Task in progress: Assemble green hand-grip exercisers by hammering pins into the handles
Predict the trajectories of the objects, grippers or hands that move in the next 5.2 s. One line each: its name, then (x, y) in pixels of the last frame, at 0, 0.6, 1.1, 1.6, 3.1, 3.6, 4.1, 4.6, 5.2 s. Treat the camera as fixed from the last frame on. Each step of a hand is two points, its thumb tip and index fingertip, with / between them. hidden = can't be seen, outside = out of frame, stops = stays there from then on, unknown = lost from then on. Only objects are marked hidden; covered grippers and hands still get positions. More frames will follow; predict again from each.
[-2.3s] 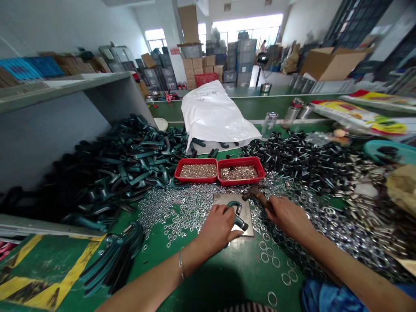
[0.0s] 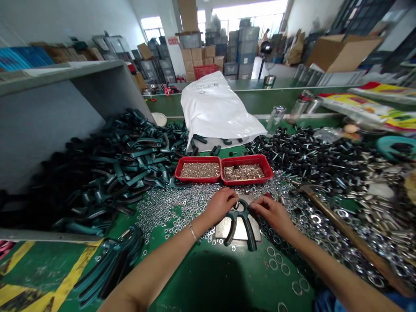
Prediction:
wooden-handled claw hammer: (344, 229) (344, 229) (344, 229) (346, 211) hidden (326, 238) stops
red-handled awl: (269, 198) (269, 198) (269, 198) (269, 198) (269, 199) (252, 196) (249, 200) (256, 191) (275, 207)
left hand: (237, 198)/(238, 201) (237, 198)/(238, 201) (237, 202)/(240, 204) (239, 225)/(244, 217) (196, 171)/(196, 172) (203, 166)/(204, 167) (231, 239)/(238, 236) (230, 232)/(233, 233) (233, 212)/(236, 211)
right hand: (251, 204)/(253, 209) (241, 214)/(241, 216) (272, 210)/(267, 204) (326, 209)/(326, 207) (270, 201)/(276, 204) (247, 198)/(248, 199) (243, 204)/(244, 206) (253, 184)/(252, 196) (277, 233)/(272, 236)

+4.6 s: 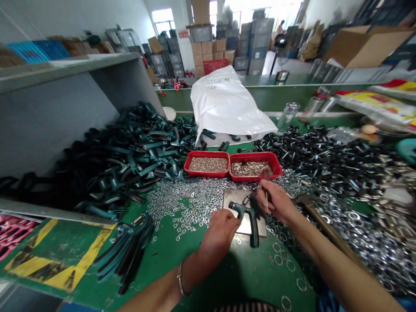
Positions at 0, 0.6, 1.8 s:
wooden-handled claw hammer: (330, 234) (330, 234) (353, 245)
red-handled awl: (266, 186) (284, 204) (284, 204)
left hand: (237, 224)/(240, 226) (242, 205)/(245, 205) (247, 216)/(244, 206)
right hand: (263, 179)/(261, 191) (285, 228)/(280, 232) (339, 229)/(334, 242)

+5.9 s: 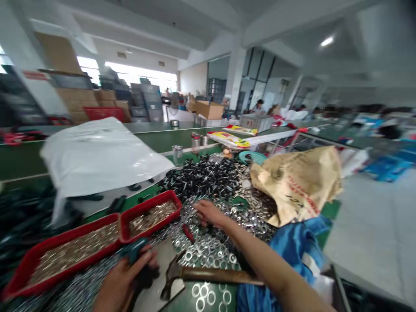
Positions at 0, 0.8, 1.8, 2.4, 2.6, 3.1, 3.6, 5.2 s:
green grip handle with spring socket: (133, 256) (136, 247) (126, 253) (149, 253) (152, 268) (139, 262) (129, 264) (155, 258)
small silver metal sleeve: hidden hidden (167, 228) (165, 232) (155, 240) (133, 239) (114, 250) (144, 240)
left hand: (152, 254)/(150, 247) (152, 245)/(151, 241) (134, 251)/(134, 238) (161, 252)/(157, 239) (163, 259)/(168, 244) (141, 240)/(147, 241) (129, 244)/(140, 242) (152, 238)/(160, 237)
right hand: (193, 205)/(200, 212) (167, 229)/(169, 228) (162, 232)/(165, 230) (157, 237)/(159, 236) (156, 238)/(156, 243) (194, 210)/(193, 211) (191, 210)/(189, 213) (220, 196)/(217, 198)

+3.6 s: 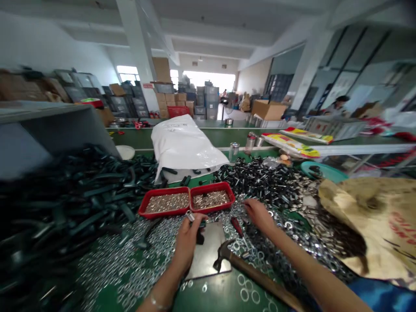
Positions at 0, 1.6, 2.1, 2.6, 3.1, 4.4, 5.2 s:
green grip handle with spring socket: (198, 231) (215, 235) (203, 237) (201, 243) (205, 244) (203, 261) (201, 261)
small silver metal sleeve: (190, 216) (208, 218) (192, 217) (197, 221) (203, 223) (202, 229) (199, 229)
left hand: (201, 216)/(205, 218) (215, 218)/(218, 220) (200, 215)/(204, 220) (201, 221)/(206, 227) (206, 224)/(208, 228) (208, 231)/(210, 237) (206, 231)/(208, 235)
right hand: (243, 208)/(240, 209) (273, 204)/(269, 205) (255, 202)/(255, 202) (216, 241)/(218, 237) (214, 231)/(215, 244) (213, 251)/(216, 251) (215, 251)/(215, 251)

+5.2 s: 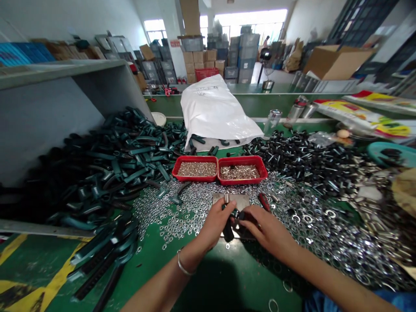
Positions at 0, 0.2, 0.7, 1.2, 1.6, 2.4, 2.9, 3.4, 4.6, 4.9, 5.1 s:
wooden-handled claw hammer: hidden hidden hidden hidden hidden hidden (261, 239) (276, 242) (279, 227) (276, 228) (283, 221)
green grip handle with spring socket: (229, 225) (230, 224) (230, 218) (232, 216) (232, 216) (238, 223) (234, 217) (226, 215) (224, 215) (223, 217) (229, 213)
small silver metal sleeve: (227, 198) (228, 199) (229, 199) (232, 202) (231, 200) hidden hidden (240, 206) (234, 203) stops
left hand: (236, 201)/(236, 205) (236, 201)/(237, 205) (236, 203)/(235, 209) (239, 203)/(236, 209) (238, 204)/(237, 207) (241, 210)/(239, 210) (245, 212)/(240, 207) (239, 174)/(239, 176) (224, 199)/(221, 204) (233, 208)/(230, 203) (240, 218)/(223, 191)
right hand: (244, 220)/(243, 220) (243, 218)/(245, 224) (238, 222)/(244, 220) (243, 217)/(244, 226) (242, 221)/(243, 227) (242, 218)/(241, 236) (255, 234)/(252, 233) (279, 244)/(275, 241) (277, 232)/(275, 237) (276, 233)/(270, 230) (282, 229)/(272, 217)

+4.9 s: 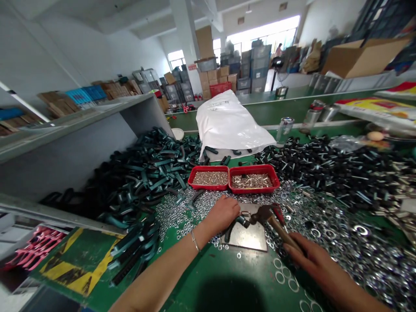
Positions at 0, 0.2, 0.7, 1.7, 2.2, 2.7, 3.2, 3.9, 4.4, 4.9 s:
wooden-handled claw hammer: (289, 241) (297, 234) (273, 225) (274, 250) stops
green grip handle with spring socket: (233, 225) (238, 221) (236, 222) (247, 226) (264, 228) (264, 230) (259, 220) (249, 224) (254, 235) (257, 246)
green hooked grip handle: hidden hidden hidden hidden hidden (240, 145) (248, 203) (235, 219) (236, 232) (241, 233)
small silver metal sleeve: (245, 213) (245, 213) (248, 212) (256, 208) (271, 209) (269, 205) (266, 201) (262, 197) (256, 202) (254, 215)
left hand: (243, 217)/(240, 212) (250, 227)/(233, 200) (245, 226)/(225, 201) (254, 234)/(232, 208) (234, 162)/(233, 160) (241, 151)/(238, 142) (253, 221)/(253, 213) (235, 207)/(240, 206) (238, 207)/(246, 213) (249, 213)/(252, 222)
right hand: (286, 245)/(282, 242) (291, 241)/(283, 228) (265, 227)/(260, 225) (258, 219)/(248, 218) (270, 208)/(262, 209) (269, 208)/(264, 212) (261, 193)/(253, 196) (259, 202)/(260, 209) (254, 208)/(254, 216) (253, 218)/(255, 224)

